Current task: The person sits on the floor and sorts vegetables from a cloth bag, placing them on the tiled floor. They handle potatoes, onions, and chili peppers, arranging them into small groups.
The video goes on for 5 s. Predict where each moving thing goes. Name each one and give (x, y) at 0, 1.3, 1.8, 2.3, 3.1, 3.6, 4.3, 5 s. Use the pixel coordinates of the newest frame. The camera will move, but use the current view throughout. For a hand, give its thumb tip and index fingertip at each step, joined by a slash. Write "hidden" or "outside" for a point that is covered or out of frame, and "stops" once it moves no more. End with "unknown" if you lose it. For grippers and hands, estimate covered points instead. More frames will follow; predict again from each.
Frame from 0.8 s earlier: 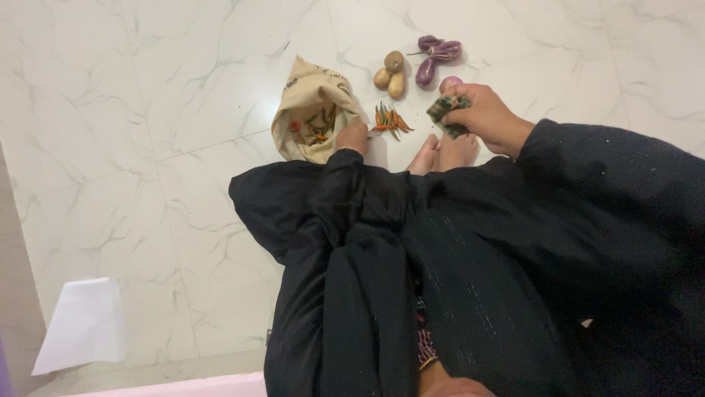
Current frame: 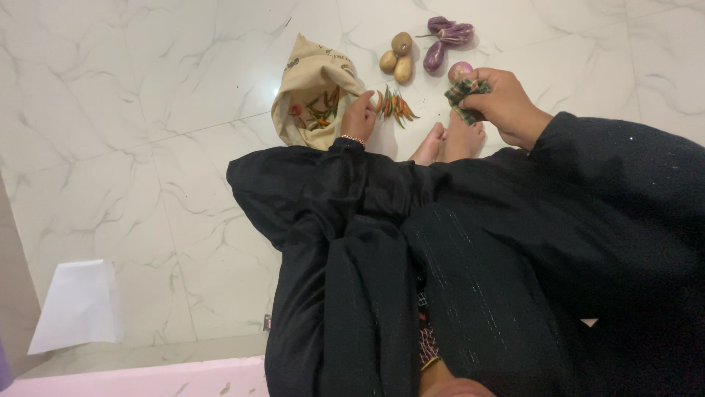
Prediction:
green checked cloth: (466, 98) (459, 118) (449, 144) (443, 144) (427, 123) (409, 122) (416, 139) (422, 116)
green chili pepper: hidden hidden hidden hidden (400, 117) (398, 126) (408, 125) (433, 135)
left hand: (372, 113)/(373, 94) (376, 104)/(384, 85) (432, 117)/(463, 111) (323, 93)/(314, 85) (408, 122)/(422, 110) (415, 133)/(427, 129) (418, 140)/(432, 131) (423, 144)/(431, 138)
right hand: (463, 102)/(457, 88) (457, 122)/(448, 113) (448, 138)/(442, 144) (443, 137)/(434, 135) (432, 130)/(422, 120) (423, 138)/(418, 129) (432, 151)/(420, 141) (445, 123)/(422, 113)

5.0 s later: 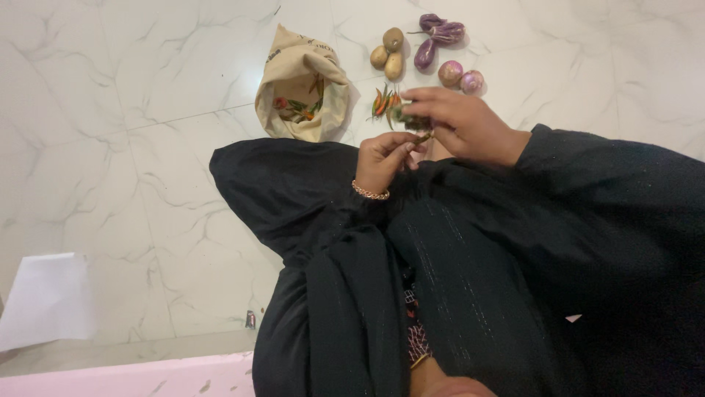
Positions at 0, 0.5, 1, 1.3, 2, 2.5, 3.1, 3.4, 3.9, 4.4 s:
green checked cloth: (410, 117) (413, 136) (431, 111) (429, 110) (431, 111) (429, 109) (430, 110) (432, 115) (413, 141) (410, 142)
green chili pepper: (422, 139) (404, 142) (390, 109) (383, 100) stops
orange chili pepper: hidden hidden hidden hidden hidden hidden (302, 86) (329, 81) (408, 122) (408, 122)
left hand: (409, 144)/(417, 139) (402, 139)/(400, 139) (390, 109)/(388, 109) (375, 97)/(374, 93) (317, 113)/(305, 90) (319, 101)/(310, 99) (307, 95)/(298, 95) (334, 92)/(335, 84) (410, 142)/(418, 132) (408, 149)/(418, 129)
right hand: (432, 125)/(410, 114) (422, 144)/(420, 134) (438, 112)/(438, 107) (437, 113)/(436, 107) (438, 113)/(433, 99) (437, 111)/(433, 98) (437, 115)/(431, 93) (437, 117)/(431, 103) (422, 147)/(413, 130) (421, 147)/(414, 131)

